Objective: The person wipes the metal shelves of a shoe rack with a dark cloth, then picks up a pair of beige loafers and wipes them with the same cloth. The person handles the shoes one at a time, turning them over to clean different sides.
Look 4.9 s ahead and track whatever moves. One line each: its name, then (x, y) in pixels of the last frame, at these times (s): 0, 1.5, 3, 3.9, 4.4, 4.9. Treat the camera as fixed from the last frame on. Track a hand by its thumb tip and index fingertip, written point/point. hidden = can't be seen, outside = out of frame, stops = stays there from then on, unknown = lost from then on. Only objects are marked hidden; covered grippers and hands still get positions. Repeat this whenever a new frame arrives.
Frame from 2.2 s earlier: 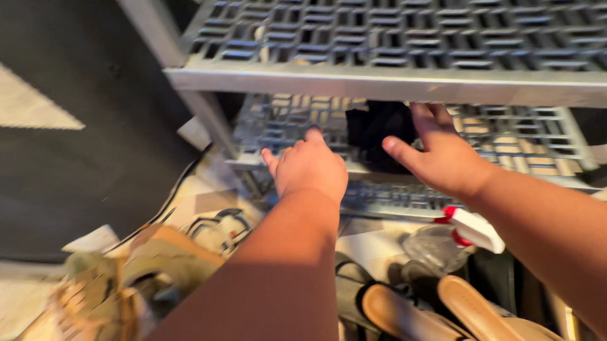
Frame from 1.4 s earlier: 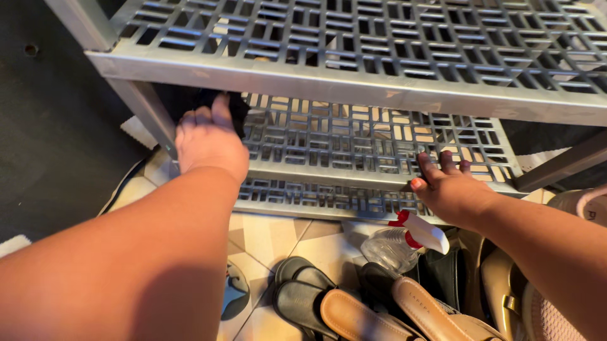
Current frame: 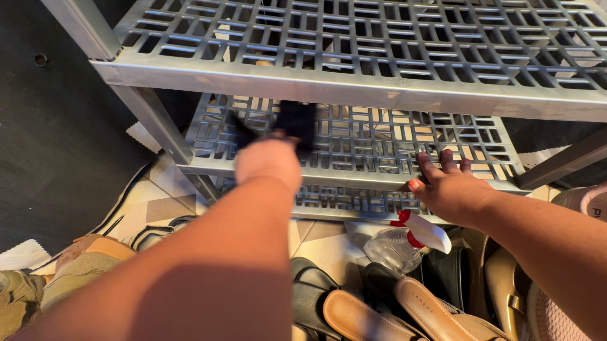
dark cloth: (285, 131) (322, 146) (514, 41) (460, 52) (533, 55) (467, 67)
left hand: (281, 159)/(293, 141) (320, 183)/(326, 160) (319, 84)/(299, 47) (282, 118)/(290, 51) (282, 137)/(287, 60) (279, 141)/(287, 60)
right hand: (409, 185)/(420, 155) (409, 188)/(418, 155) (482, 73)/(499, 46) (463, 82)/(461, 63) (531, 73)/(540, 74) (481, 101)/(480, 67)

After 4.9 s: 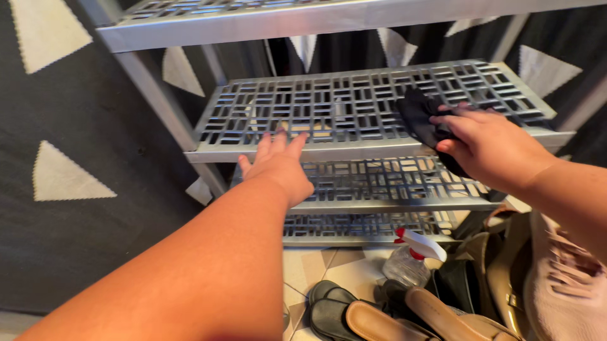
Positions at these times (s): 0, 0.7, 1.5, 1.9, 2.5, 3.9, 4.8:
dark cloth: (427, 121) outside (583, 108) (579, 120) (579, 129) (596, 139) outside
left hand: (300, 189)/(300, 135) (377, 157)/(376, 105) (386, 167)/(404, 140) (380, 180)/(397, 143) (382, 180)/(398, 149) (373, 184)/(391, 150) (524, 25)/outside
right hand: (441, 144)/(437, 120) outside (586, 59)/(594, 65) (583, 72)/(597, 63) (571, 86)/(602, 58) (606, 104)/outside outside

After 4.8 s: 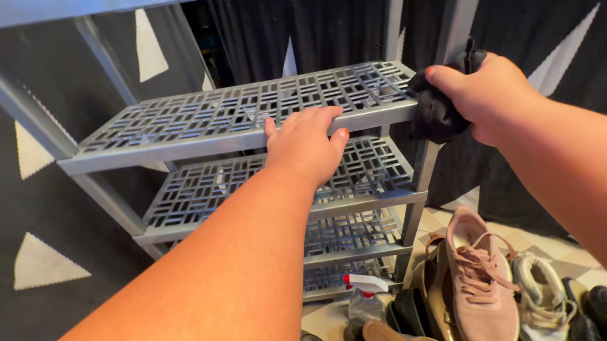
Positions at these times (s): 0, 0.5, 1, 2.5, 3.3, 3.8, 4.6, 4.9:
dark cloth: (439, 106) (454, 49) (455, 61) (435, 55) (444, 34) (431, 114) (445, 156) (424, 171)
left hand: (345, 138)/(339, 113) (333, 163)/(341, 121) (329, 169)/(338, 121) (329, 168)/(337, 118) (320, 168)/(330, 118) (322, 171)/(331, 119) stops
right hand: (425, 65)/(433, 69) (454, 46)/(482, 47) (432, 76)/(456, 72) (425, 20)/(435, 20) outside (411, 93)/(414, 88) (470, 109)/(470, 118) (419, 147)/(444, 116)

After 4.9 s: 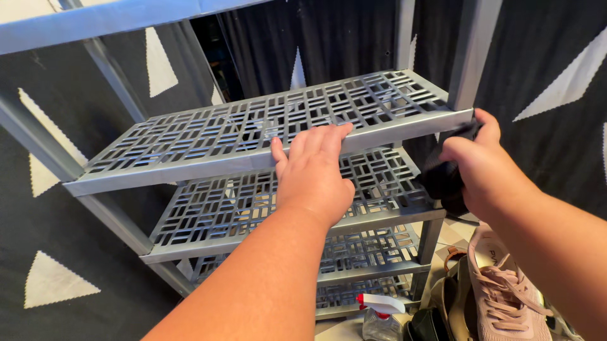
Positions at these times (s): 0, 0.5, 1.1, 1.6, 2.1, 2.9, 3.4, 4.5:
dark cloth: (444, 175) (441, 170) (440, 184) (438, 177) (435, 177) (441, 190) (445, 160) (437, 176)
right hand: (438, 149)/(464, 114) (430, 152)/(442, 140) (429, 164)/(438, 153) (430, 162)/(434, 152) (426, 157)/(453, 142) (430, 176)/(445, 166) (435, 136)/(447, 126) (426, 159)/(433, 152)

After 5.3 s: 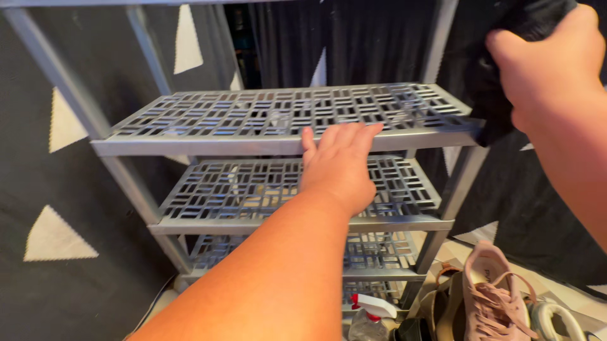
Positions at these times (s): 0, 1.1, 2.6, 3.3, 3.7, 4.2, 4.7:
dark cloth: (498, 76) (273, 141) (201, 129) (157, 136) (266, 138) (187, 133) (166, 134)
left hand: (355, 180)/(377, 128) (207, 197)/(223, 139) (219, 129)/(200, 114) (160, 155)/(155, 128) (271, 162)/(267, 130) (198, 154)/(195, 142) (176, 150)/(170, 125)
right hand: (500, 45)/(539, 42) (263, 154)/(279, 144) (287, 121)/(308, 130) (299, 131)/(305, 131) (299, 133)/(306, 128) (300, 136)/(305, 135) (297, 133)/(299, 132)

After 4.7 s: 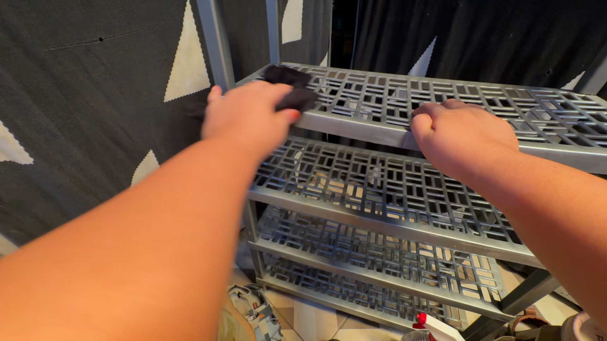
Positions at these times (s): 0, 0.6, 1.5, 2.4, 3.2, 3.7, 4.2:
dark cloth: (289, 90) (211, 26) (209, 61) (233, 157) (358, 215) (452, 208) outside
left hand: (297, 109)/(292, 81) (223, 27)/(165, 3) (231, 78)/(178, 54) (244, 161)/(218, 156) (356, 191)/(324, 182) (411, 166)/(412, 164) (396, 24)/outside
right hand: (425, 116)/(418, 116) (417, 123)/(411, 121) (419, 121)/(412, 120) (421, 117)/(419, 117) (433, 147)/(439, 126) (466, 198)/(453, 169) outside

